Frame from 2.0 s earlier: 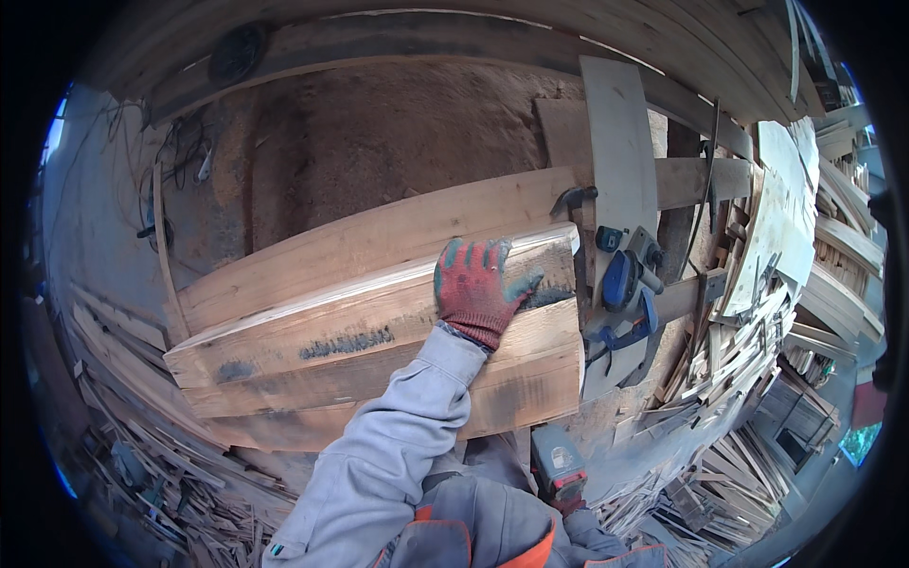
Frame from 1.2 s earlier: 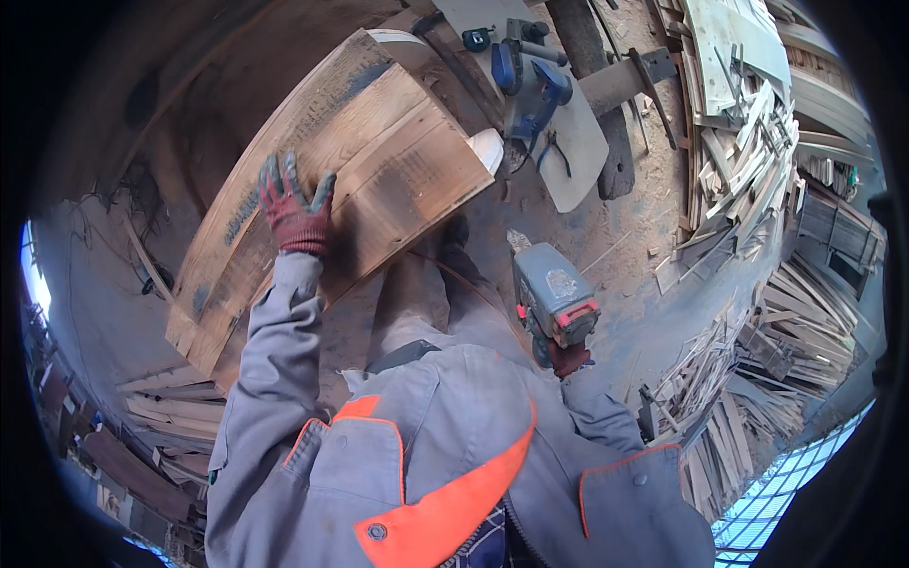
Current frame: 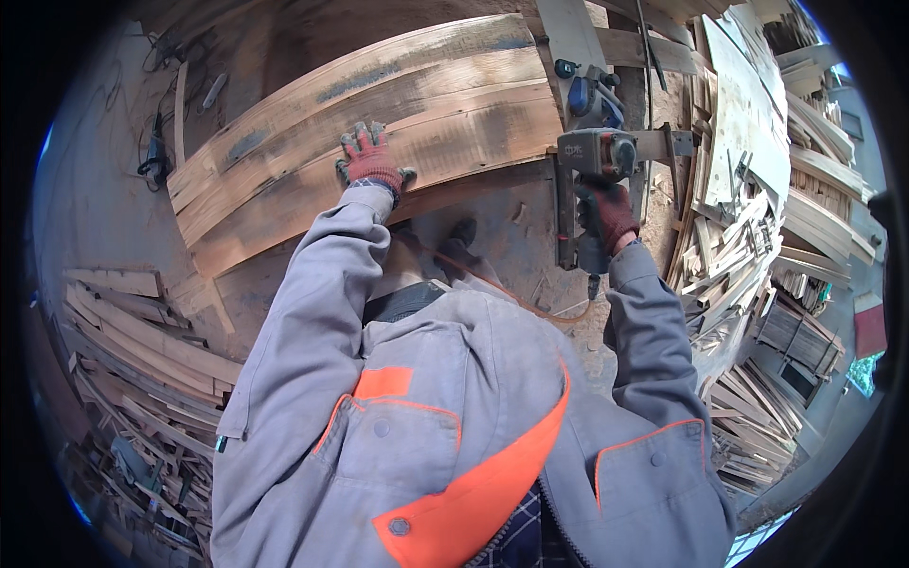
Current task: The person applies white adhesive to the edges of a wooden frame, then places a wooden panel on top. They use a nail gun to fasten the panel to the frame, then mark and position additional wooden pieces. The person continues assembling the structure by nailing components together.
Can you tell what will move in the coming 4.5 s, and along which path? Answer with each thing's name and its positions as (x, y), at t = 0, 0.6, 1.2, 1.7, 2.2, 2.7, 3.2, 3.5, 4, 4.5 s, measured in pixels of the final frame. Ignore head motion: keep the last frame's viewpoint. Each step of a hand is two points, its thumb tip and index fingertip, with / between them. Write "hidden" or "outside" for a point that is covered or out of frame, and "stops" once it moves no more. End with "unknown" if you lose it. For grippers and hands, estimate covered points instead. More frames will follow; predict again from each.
grey pneumatic nail gun: (588, 177) (590, 172) (587, 173) (554, 186) (535, 179) (532, 176) (580, 206) (567, 226) (472, 210) (443, 202)
right hand: (582, 183)/(576, 188) (578, 182)/(579, 184) (577, 186)/(578, 182) (545, 198)/(547, 187) (527, 194)/(531, 185) (526, 193)/(530, 188) (569, 219)/(572, 211) (557, 236)/(558, 227) (464, 228)/(467, 220) (431, 219)/(441, 218)

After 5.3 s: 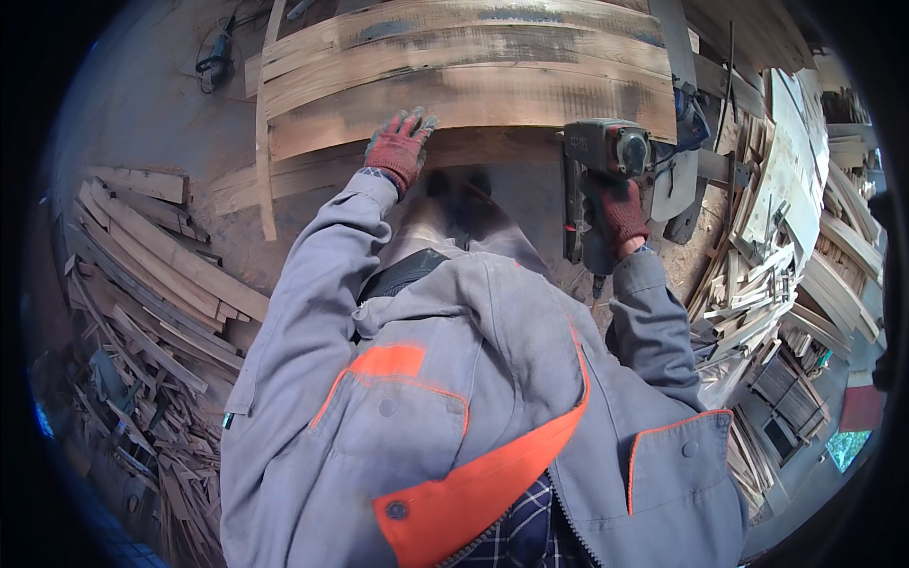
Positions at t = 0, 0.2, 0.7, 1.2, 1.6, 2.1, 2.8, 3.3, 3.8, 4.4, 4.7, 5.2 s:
grey pneumatic nail gun: (598, 168) (584, 174) (486, 146) (491, 146) (483, 162) (408, 150) (407, 165) (435, 205) (419, 74) (392, 38) (379, 37) (379, 40)
left hand: (416, 152)/(424, 121) (367, 162)/(364, 128) (334, 168)/(340, 137) (336, 166)/(347, 138) (302, 177)/(299, 146) (301, 177)/(310, 147) (290, 178)/(302, 151) (294, 121)/(286, 95) (327, 47)/(317, 29) (333, 53)/(324, 41) (338, 54)/(330, 45) (347, 54)/(344, 51)
right hand: (586, 177)/(587, 178) (573, 183)/(570, 182) (473, 159)/(476, 163) (480, 157)/(483, 164) (465, 171)/(469, 175) (395, 163)/(402, 167) (393, 178)/(399, 180) (415, 215)/(423, 211) (398, 97)/(411, 88) (358, 67)/(377, 54) (343, 73)/(360, 53) (350, 70)/(365, 56)

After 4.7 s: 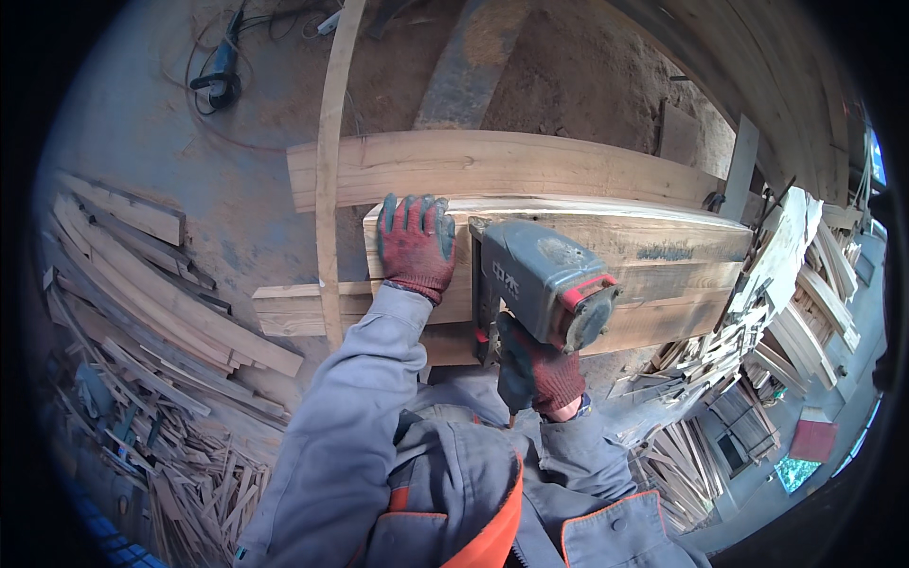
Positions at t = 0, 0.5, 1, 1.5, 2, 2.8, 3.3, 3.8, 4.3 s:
grey pneumatic nail gun: (540, 288) (539, 290) (572, 308) (578, 298) (579, 295) (593, 307) (649, 323) (661, 299) (658, 291)
left hand: (451, 229)/(435, 201) (464, 231)/(450, 209) (459, 237)/(447, 205) (448, 232)/(441, 201) (446, 230)/(440, 200) (446, 229)/(437, 200) (519, 227)/(515, 192) (582, 232)/(571, 202) (589, 237)/(579, 207)
right hand: (500, 338)/(515, 303) (506, 332)/(518, 305) (538, 339)/(543, 333) (547, 333)/(555, 315) (547, 328)/(555, 310) (546, 341)/(566, 316) (621, 348)/(631, 335) (638, 331)/(635, 325) (627, 333)/(646, 302)

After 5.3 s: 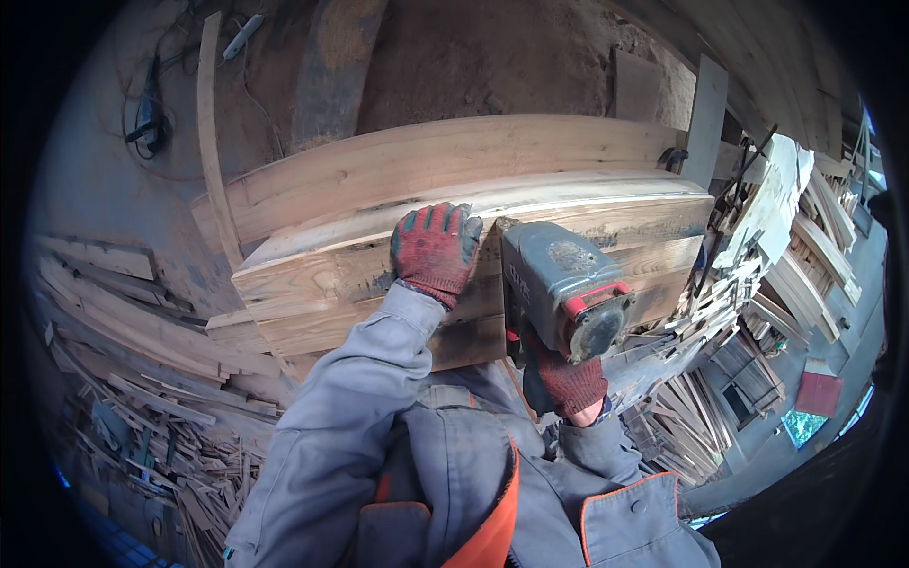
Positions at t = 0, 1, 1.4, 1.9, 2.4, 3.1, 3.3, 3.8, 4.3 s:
grey pneumatic nail gun: (558, 291) (626, 299) (634, 273) (640, 267) (675, 286) (683, 265) (686, 262) (685, 290) (727, 258)
left hand: (474, 237)/(456, 210) (532, 221)/(516, 190) (538, 220)/(521, 196) (538, 223)/(521, 195) (530, 215)/(517, 196) (526, 218)/(515, 194) stops
right hand: (524, 344)/(541, 305) (584, 343)/(597, 318) (598, 319)/(615, 286) (608, 316)/(619, 284) (646, 311)/(649, 298) (658, 292)/(658, 276) (662, 288)/(664, 269) (663, 307)/(670, 295) (710, 269)/(707, 263)

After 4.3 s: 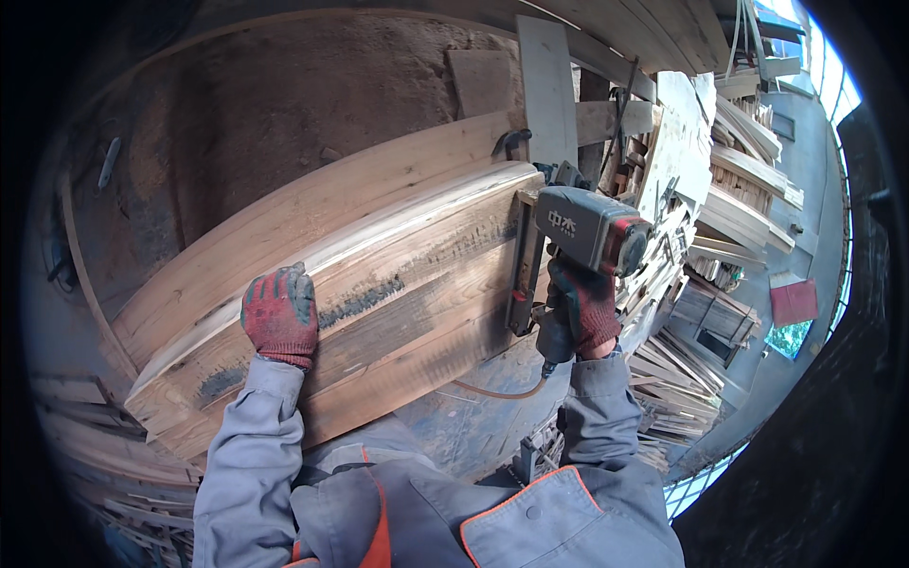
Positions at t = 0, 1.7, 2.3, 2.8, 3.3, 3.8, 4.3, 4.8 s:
grey pneumatic nail gun: (579, 241) (491, 357) (524, 393) (566, 379) (575, 354) (603, 323) (412, 319) (378, 299)
left hand: (310, 286)/(293, 268) (293, 260)/(275, 228) (446, 321)/(461, 290) (492, 284)/(487, 240) (512, 312)/(524, 276) (573, 379)/(578, 365) (436, 361)/(407, 355) (409, 342)/(369, 332)
right hand: (556, 265)/(555, 257) (487, 377)/(486, 374) (525, 404)/(527, 385) (557, 400)/(563, 371) (567, 373)/(564, 364) (602, 357)/(589, 347) (663, 373)/(675, 348) (691, 361)/(705, 344)

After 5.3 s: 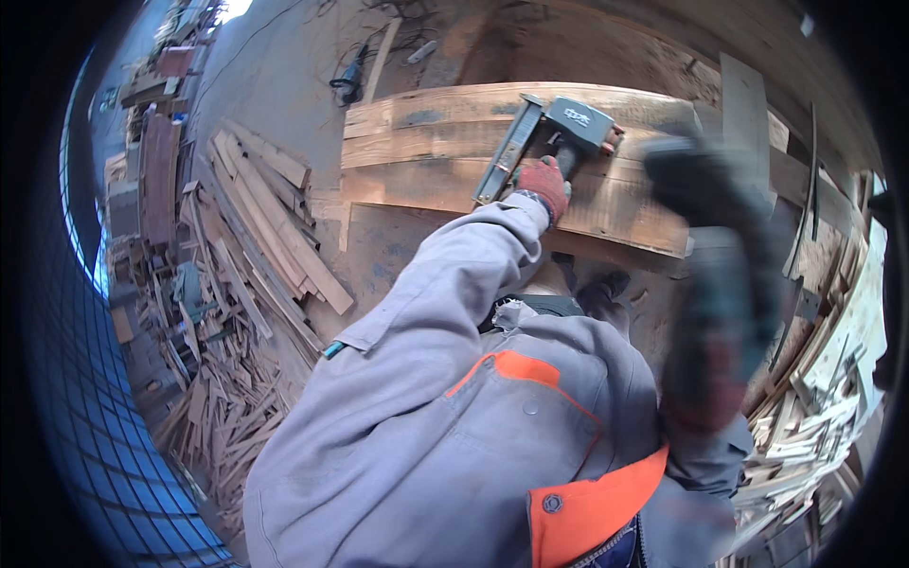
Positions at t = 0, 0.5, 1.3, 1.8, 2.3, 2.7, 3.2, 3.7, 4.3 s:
green pencil: (332, 349) (631, 300) (792, 258) (787, 211) (749, 177) (749, 179) (742, 171) (739, 169) (733, 174)
left hand: (567, 187)/(545, 163) (561, 185)/(539, 162) (663, 248)/(662, 236) (643, 202)/(636, 183) (625, 203)/(621, 179) stops
right hand: (614, 307)/(625, 205) (363, 403)/(344, 385) (742, 239)/(734, 229) (719, 208)/(712, 204) (685, 190)/(678, 187) (683, 196)/(678, 191) (714, 190)/(684, 189) (713, 189)/(694, 187) (686, 201)/(680, 198)

